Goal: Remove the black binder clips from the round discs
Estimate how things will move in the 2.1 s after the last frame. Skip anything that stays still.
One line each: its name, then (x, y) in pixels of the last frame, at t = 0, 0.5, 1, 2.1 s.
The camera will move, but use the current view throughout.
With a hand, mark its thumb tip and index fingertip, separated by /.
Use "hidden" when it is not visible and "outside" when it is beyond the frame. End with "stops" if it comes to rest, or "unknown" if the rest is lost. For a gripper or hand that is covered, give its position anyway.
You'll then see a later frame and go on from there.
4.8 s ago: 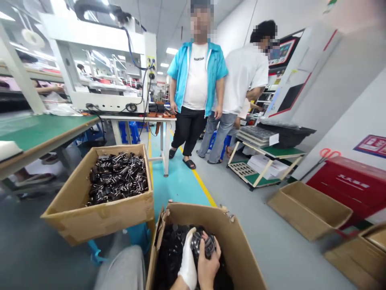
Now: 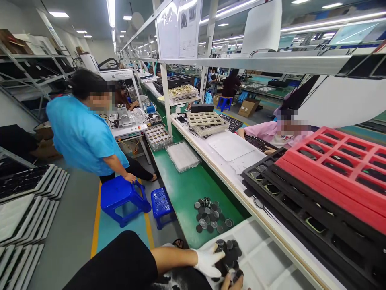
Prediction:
white foam compartment tray: (259, 262) (259, 262) (259, 262) outside
left hand: (220, 283)/(224, 254) (214, 259)/(221, 254) (205, 250)/(217, 247) (215, 254)/(221, 245)
right hand: (220, 273)/(233, 256) (227, 273)/(240, 276) (228, 282)/(244, 288) outside

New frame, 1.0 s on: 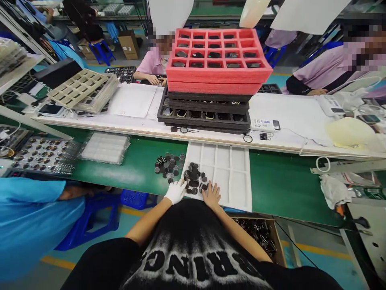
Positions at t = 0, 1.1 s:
white foam compartment tray: (218, 175) (213, 167)
right hand: (203, 190)/(210, 182) (219, 209)/(225, 201)

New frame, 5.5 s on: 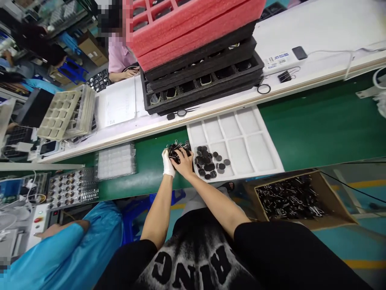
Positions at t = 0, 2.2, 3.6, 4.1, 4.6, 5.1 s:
white foam compartment tray: (233, 145) (244, 144) (246, 139) stops
right hand: (172, 158)/(174, 151) (267, 161)/(277, 160) (182, 157)/(185, 144) (188, 164)/(189, 149) (197, 180)/(187, 166) (199, 175)/(192, 162)

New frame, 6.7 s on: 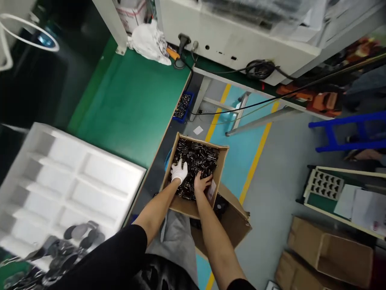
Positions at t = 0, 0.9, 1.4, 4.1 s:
handful of black binder clips: (191, 174) (195, 180) (200, 183) outside
left hand: (187, 162)/(182, 160) (193, 167)/(189, 165) (192, 173)/(194, 171) outside

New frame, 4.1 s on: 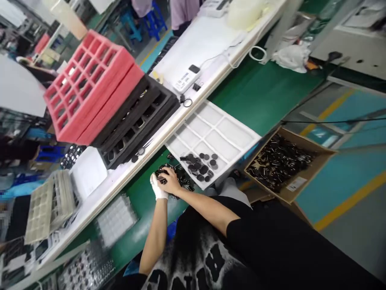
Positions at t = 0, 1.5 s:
left hand: (164, 170)/(162, 169) (148, 161)/(145, 161)
right hand: (158, 182)/(158, 177) (207, 187)/(202, 180)

